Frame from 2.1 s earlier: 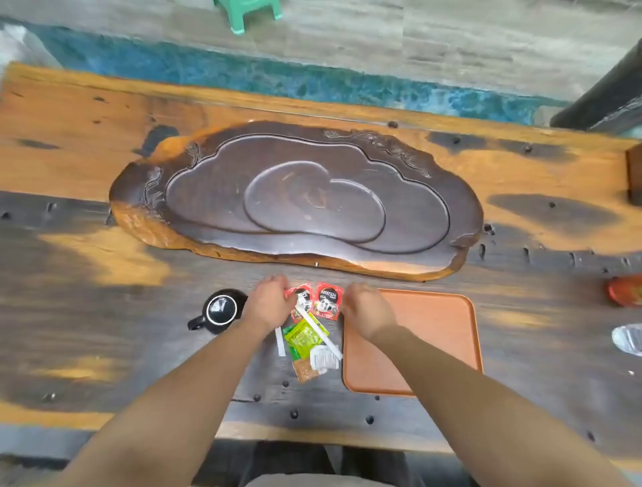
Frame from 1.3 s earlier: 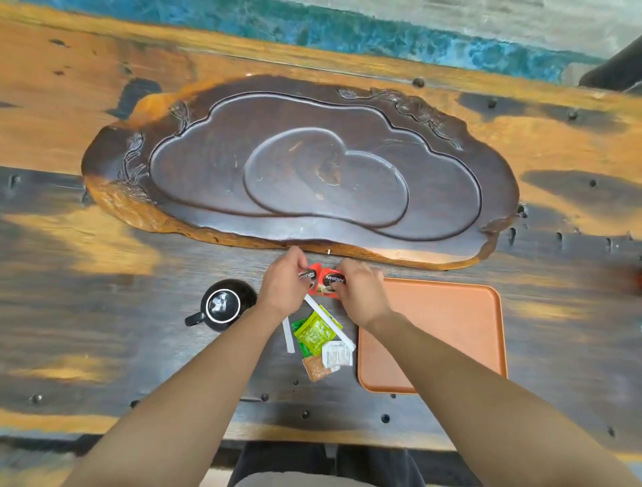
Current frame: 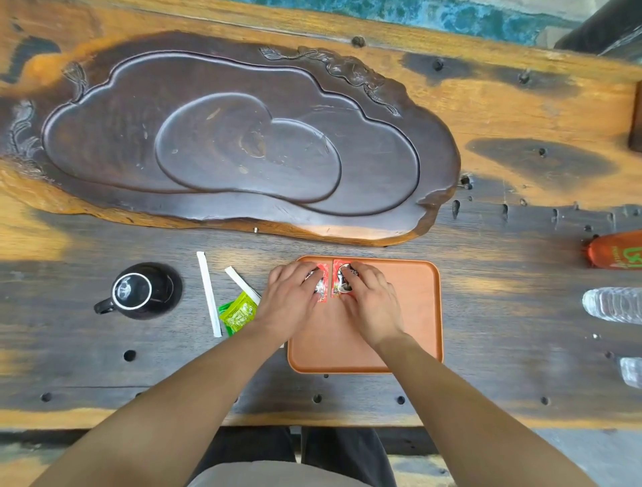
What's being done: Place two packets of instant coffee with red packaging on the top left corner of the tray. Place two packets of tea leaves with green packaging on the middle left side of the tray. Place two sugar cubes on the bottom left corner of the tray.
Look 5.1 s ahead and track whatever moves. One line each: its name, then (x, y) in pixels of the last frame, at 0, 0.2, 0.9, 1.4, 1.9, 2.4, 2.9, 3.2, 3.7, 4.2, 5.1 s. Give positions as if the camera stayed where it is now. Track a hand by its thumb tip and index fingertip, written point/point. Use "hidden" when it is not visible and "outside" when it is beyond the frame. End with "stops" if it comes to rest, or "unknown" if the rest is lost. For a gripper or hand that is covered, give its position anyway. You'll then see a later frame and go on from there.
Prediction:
dark green tea packet: (225, 313) (225, 313) (225, 313) (225, 319) (239, 311) (230, 301) (317, 332) (320, 331) (321, 323) (319, 323) (310, 322)
light green tea packet: (240, 313) (240, 313) (240, 313) (241, 305) (272, 297) (334, 317) (356, 330) (352, 322) (343, 324) stops
wrapped brown sugar cube: (242, 348) (242, 348) (242, 348) (242, 348) (242, 348) (242, 348) (242, 348) (242, 348) (242, 348) (242, 348) (227, 342)
left hand: (315, 295)/(318, 272) (315, 293)/(319, 271) (219, 326)/(223, 302) (226, 329)/(228, 301) (241, 321)/(230, 306) (233, 306)/(232, 304) (308, 331)/(314, 308) (314, 349)/(319, 321) (312, 341)/(320, 316) (314, 339)/(319, 315) (235, 352)/(225, 331)
right hand: (346, 296)/(345, 272) (344, 295)/(345, 270) (253, 339)/(254, 324) (239, 323)/(249, 301) (289, 293)/(279, 297) (340, 323)/(345, 298) (360, 337)/(374, 337) (363, 344)/(357, 318) (349, 341)/(342, 313) (344, 341)/(343, 311) (260, 333)/(262, 315)

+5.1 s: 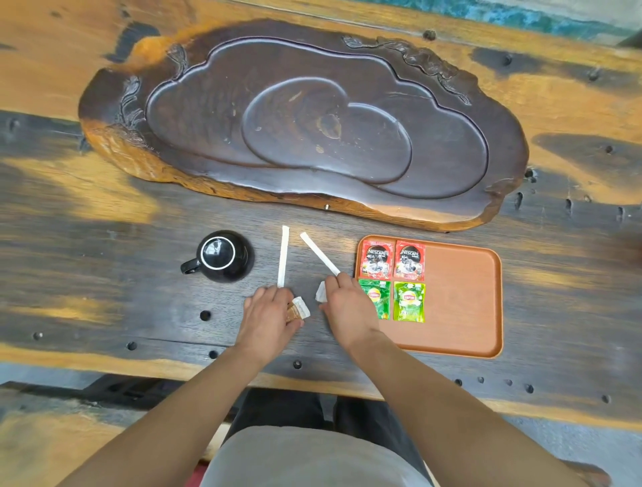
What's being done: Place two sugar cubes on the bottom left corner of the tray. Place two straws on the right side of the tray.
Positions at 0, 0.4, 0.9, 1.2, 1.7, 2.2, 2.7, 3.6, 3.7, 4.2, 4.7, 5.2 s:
wrapped brown sugar cube: (296, 310) (294, 301) (349, 310) (381, 326) (387, 333) (387, 334) hidden hidden hidden hidden (390, 334) (390, 334)
wrapped brown sugar cube: (322, 292) (328, 297) (411, 319) (422, 332) (412, 336) stops
paper-wrapped straw: (283, 259) (283, 259) (283, 259) (283, 259) (283, 259) (283, 259) (283, 259) (287, 257) (292, 254) (434, 295) (459, 297) (459, 296)
paper-wrapped straw: (322, 255) (322, 255) (322, 255) (322, 255) (322, 255) (322, 255) (322, 255) (310, 248) (319, 243) (467, 298) (468, 301) (473, 300)
left hand: (302, 321)/(292, 300) (301, 307)/(295, 305) (354, 312)/(352, 306) (380, 327)/(384, 320) (379, 331)/(383, 319) (380, 332)/(380, 319) (286, 277)/(271, 276) (280, 272)/(281, 271) (288, 270)/(288, 265) (425, 297)/(430, 292) (440, 299)/(445, 294) (438, 299)/(443, 297)
right hand: (325, 305)/(328, 289) (340, 295)/(324, 277) (410, 317)/(425, 300) (424, 330)/(422, 324) (417, 336)/(422, 320) (412, 338)/(427, 328) (350, 286)/(352, 280) (331, 268)/(326, 257) (338, 264)/(329, 259) (478, 310)/(472, 307) (482, 305)/(474, 299) (490, 306)/(480, 301)

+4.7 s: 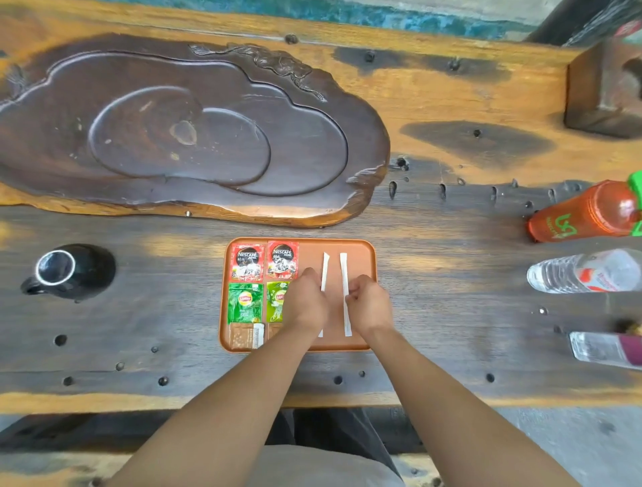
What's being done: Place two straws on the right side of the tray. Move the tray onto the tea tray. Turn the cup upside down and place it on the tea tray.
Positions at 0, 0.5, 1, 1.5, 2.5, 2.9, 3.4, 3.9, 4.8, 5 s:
paper-wrapped straw: (323, 291) (325, 290) (305, 147) stops
paper-wrapped straw: (346, 294) (349, 293) (332, 149) stops
orange plastic tray: (299, 294) (299, 294) (299, 294) (301, 295) (276, 247) (281, 169) (290, 144) stops
left hand: (311, 295)/(317, 290) (311, 295)/(317, 292) (284, 287)/(290, 285) (220, 309)/(222, 304) (179, 265)/(184, 256) (186, 184)/(193, 179) (201, 154)/(210, 151) (201, 154)/(206, 150) (28, 293)/(21, 277) (32, 284)/(34, 274)
right hand: (356, 297)/(350, 291) (364, 297)/(356, 293) (379, 293)/(376, 291) (383, 311)/(379, 298) (375, 264)/(368, 253) (377, 185)/(366, 181) (378, 156)/(372, 154) (374, 164)/(378, 156) (224, 296)/(258, 255) (222, 295)/(257, 255)

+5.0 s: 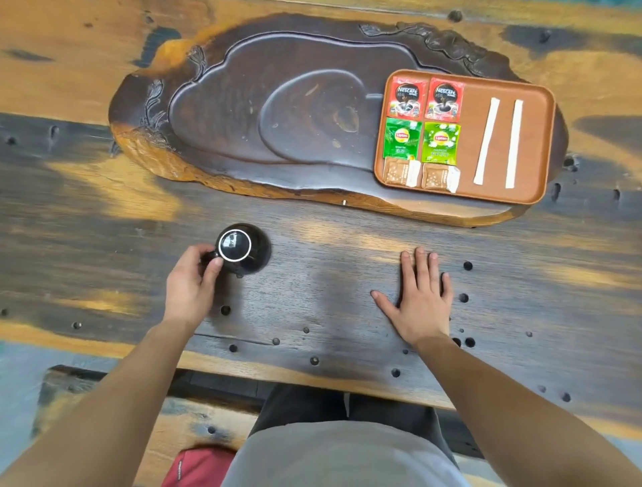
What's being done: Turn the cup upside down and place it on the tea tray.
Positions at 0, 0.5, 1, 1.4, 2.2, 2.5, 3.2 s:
black cup with white interior: (242, 248) (252, 241) (328, 256) (347, 248) (339, 242) (340, 241) (348, 135)
left hand: (219, 260)/(222, 250) (219, 256)/(222, 243) (294, 265)/(301, 263) (312, 254)/(320, 259) (323, 247)/(319, 229) (323, 245)/(322, 229) (334, 139)/(329, 130)

